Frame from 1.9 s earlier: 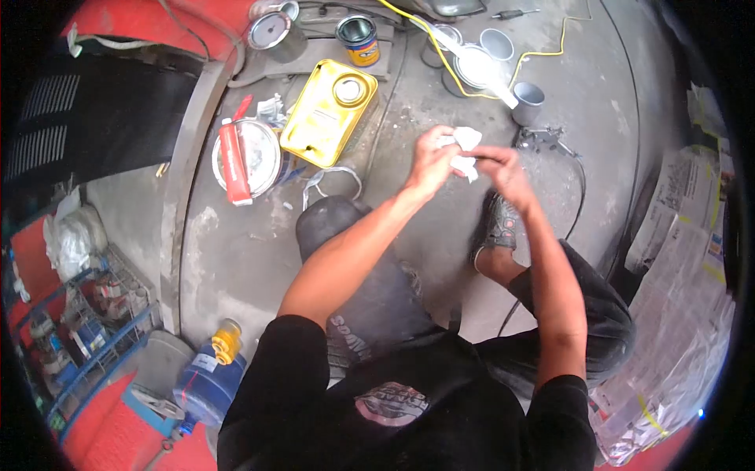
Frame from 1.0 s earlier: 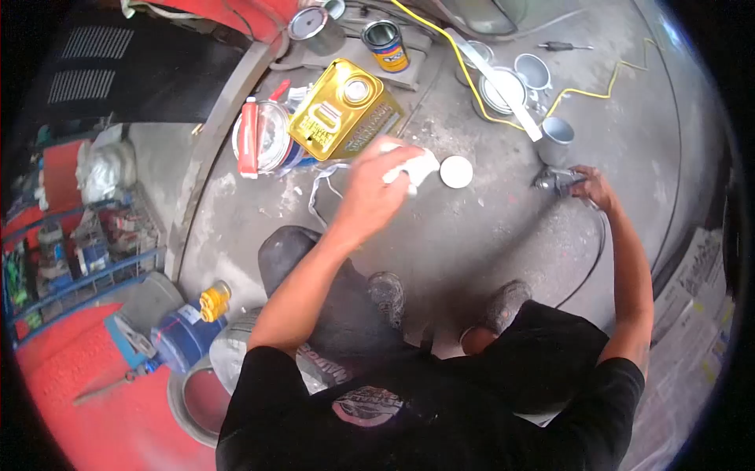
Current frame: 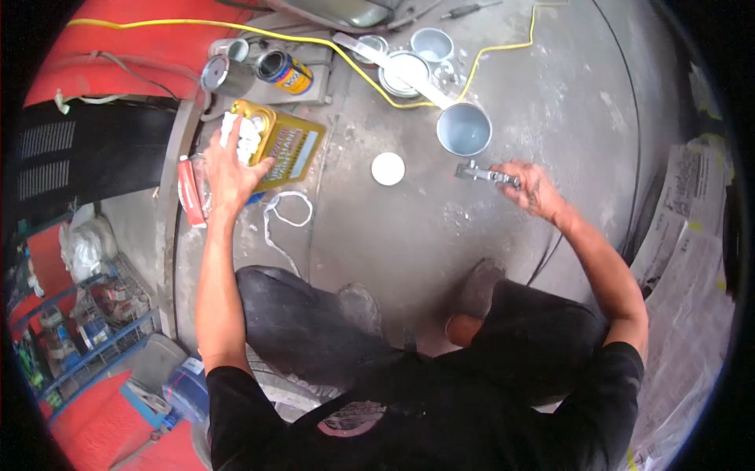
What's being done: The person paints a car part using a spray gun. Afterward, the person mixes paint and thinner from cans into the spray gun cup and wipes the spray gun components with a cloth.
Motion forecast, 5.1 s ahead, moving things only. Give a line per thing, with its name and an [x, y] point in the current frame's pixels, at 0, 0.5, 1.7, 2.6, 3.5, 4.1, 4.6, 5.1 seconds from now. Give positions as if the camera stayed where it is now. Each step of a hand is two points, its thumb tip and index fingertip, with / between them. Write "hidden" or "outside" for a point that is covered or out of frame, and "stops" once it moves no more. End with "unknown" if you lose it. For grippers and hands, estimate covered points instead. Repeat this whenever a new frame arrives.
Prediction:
white cloth: [243, 137] [249, 135] [252, 147] [311, 185] [324, 195] [309, 193] [258, 152] [235, 150]
spray gun with metal cup: [474, 162] [512, 110] [450, 167] [397, 159] [395, 170] [389, 168] [379, 159] [384, 158]
yellow rectangular thinner can: [276, 146] [279, 143] [281, 147] [315, 190] [301, 216] [312, 200] [275, 150] [271, 150]
left hand: [268, 164]/[238, 116] [268, 167]/[242, 116] [267, 181]/[248, 123] [277, 214]/[324, 167] [286, 216]/[335, 179] [271, 224]/[320, 179] [262, 196]/[263, 131] [258, 183]/[231, 133]
right hand: [506, 188]/[496, 173] [522, 151]/[525, 141] [481, 204]/[462, 173] [439, 180]/[416, 157] [439, 180]/[414, 166] [437, 181]/[408, 162] [421, 177]/[395, 158] [419, 181]/[401, 161]

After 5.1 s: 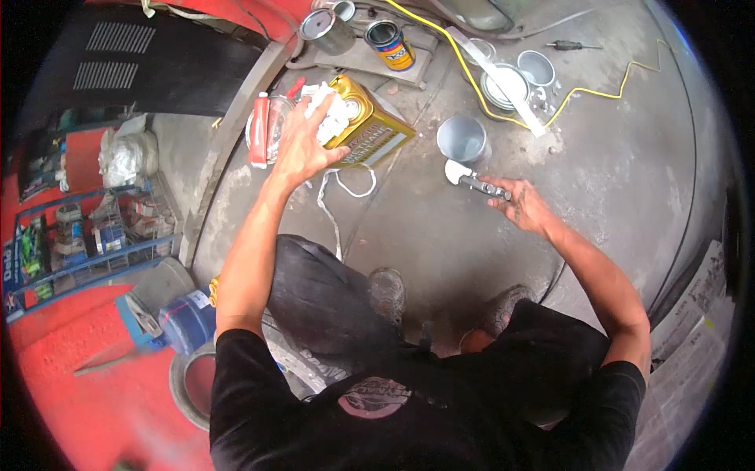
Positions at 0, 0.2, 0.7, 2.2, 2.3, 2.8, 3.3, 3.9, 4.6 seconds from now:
spray gun with metal cup: [470, 172] [468, 177] [468, 179] [504, 209] [507, 205] [499, 193] [493, 190] [471, 181] [466, 174]
yellow rectangular thinner can: [363, 125] [361, 122] [355, 115] [334, 122] stops
round white spray cup lid: [455, 172] [455, 172] [455, 172] [455, 172] [455, 172] [468, 175] [439, 141] [452, 143] [443, 132]
left hand: [342, 152]/[330, 95] [341, 148]/[326, 93] [348, 137]/[321, 89] [346, 32]/[352, 23] [400, 115]/[407, 105] [454, 183]/[469, 168] [453, 156]/[442, 127] [460, 163]/[453, 124] [352, 115]/[337, 75]
right hand: [491, 202]/[481, 178] [492, 203]/[482, 183] [489, 208]/[481, 190] [520, 235]/[515, 213] [519, 233]/[513, 210] [516, 212]/[508, 201] [513, 220]/[503, 197] [492, 214]/[478, 184] [484, 201]/[472, 176]

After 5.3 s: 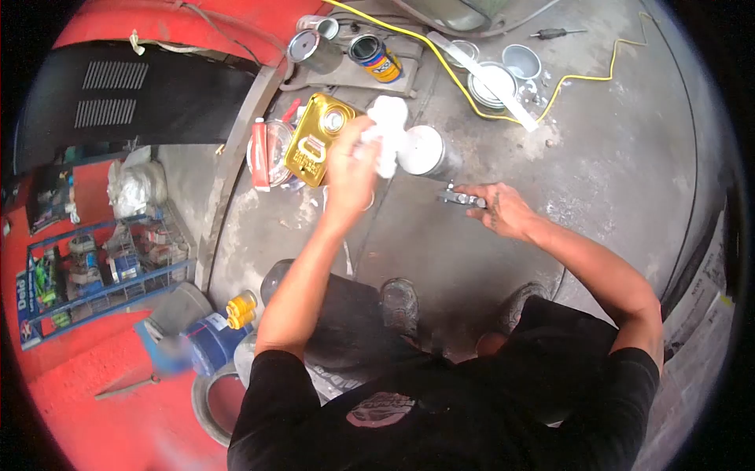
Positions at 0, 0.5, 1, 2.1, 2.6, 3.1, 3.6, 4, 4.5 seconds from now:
white cloth: [386, 132] [442, 158] [451, 154] [447, 136] [438, 138] [444, 133] [404, 142] [449, 196] [445, 205]
spray gun with metal cup: [449, 188] [462, 203] [468, 206] [465, 188] [455, 191] [458, 187] [458, 161] [453, 162] [444, 173]
round white spray cup lid: [420, 150] hidden hidden hidden hidden hidden [451, 119] [445, 119] [435, 129]
left hand: [380, 145]/[378, 123] [451, 177]/[442, 140] [457, 169]/[446, 138] [460, 157]/[446, 122] [453, 156]/[442, 121] [449, 149]/[438, 116] [392, 130]/[395, 121] [430, 150]/[442, 158] [436, 169]/[437, 176]
right hand: [473, 212]/[458, 190] [479, 220]/[464, 201] [486, 217]/[468, 197] [482, 210]/[467, 189] [483, 204]/[460, 183] [486, 206]/[469, 183] [490, 194]/[475, 168] [481, 193]/[469, 169] [467, 202]/[472, 192]

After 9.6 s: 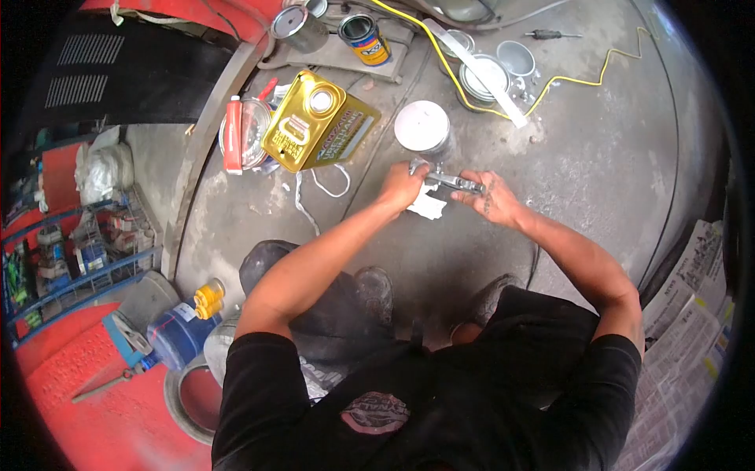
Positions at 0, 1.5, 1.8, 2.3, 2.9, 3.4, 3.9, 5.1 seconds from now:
white cloth: [427, 204] [426, 204] [427, 202] [393, 121] hidden hidden [210, 73] [273, 54]
spray gun with metal cup: [436, 168] [436, 170] [436, 170] [461, 171] [483, 191] [486, 200] [496, 231] [478, 252]
round white spray cup lid: [421, 126] [418, 126] [417, 126] [441, 127] [455, 148] [467, 162] [509, 195] [487, 218]
grey plastic mixing cup: [516, 59] [516, 59] [516, 59] [516, 59] [526, 63] [540, 44] [216, 33] [278, 38]
left hand: [428, 165]/[420, 171] [425, 166]/[422, 174] [426, 167]/[420, 173] [394, 112]/[390, 105] [527, 78]/[521, 36] [533, 67]/[529, 29] [211, 57]/[200, 20] [274, 47]/[265, 31]
right hand: [454, 194]/[465, 188] [455, 197]/[464, 187] [456, 197]/[462, 186] [478, 200]/[469, 176] [498, 222]/[491, 200] [502, 230]/[494, 206] [506, 261]/[511, 240] [485, 272]/[485, 251]

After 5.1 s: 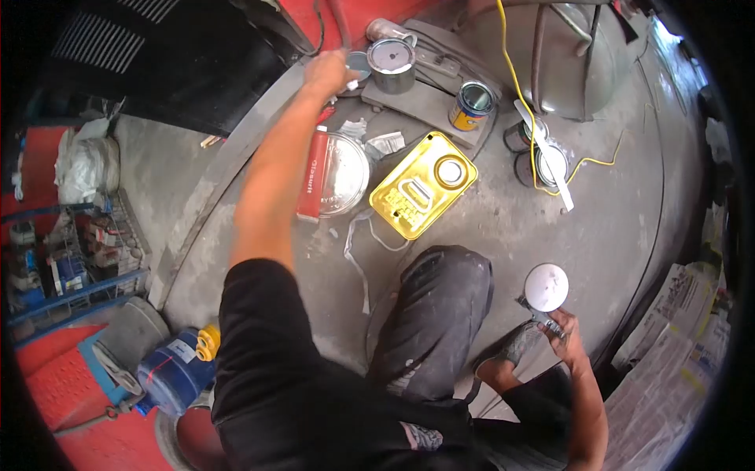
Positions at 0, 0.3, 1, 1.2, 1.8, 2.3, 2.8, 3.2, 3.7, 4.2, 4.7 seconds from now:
white cloth: [352, 84] [390, 90] [592, 256] [577, 252] [597, 268] [583, 261] [589, 301] [578, 303] [579, 303] [576, 303] [581, 290]
spray gun with metal cup: [538, 313] [542, 281] [555, 294] [541, 285] [548, 282] [580, 308] [566, 321] [551, 319] stops
round white spray cup lid: [546, 287] [563, 258] [569, 252] [571, 251] [576, 246] [596, 281] [596, 304] [583, 307] [582, 307] [579, 308] [596, 285]
left hand: [358, 76]/[347, 52] [373, 54]/[369, 57] [584, 265]/[600, 239] [568, 267]/[586, 243] [596, 276]/[604, 260] [584, 255]/[591, 250] [583, 318]/[602, 289] [571, 321]/[592, 291] [570, 320]/[593, 292] [568, 318]/[590, 292] [590, 304]/[598, 269]
right hand: [543, 328]/[544, 312] [545, 307]/[550, 289] [543, 295]/[546, 275] [541, 291]/[542, 274] [543, 309]/[548, 288] [574, 335]/[581, 315] [558, 346]/[565, 327] [549, 346]/[557, 321] stops

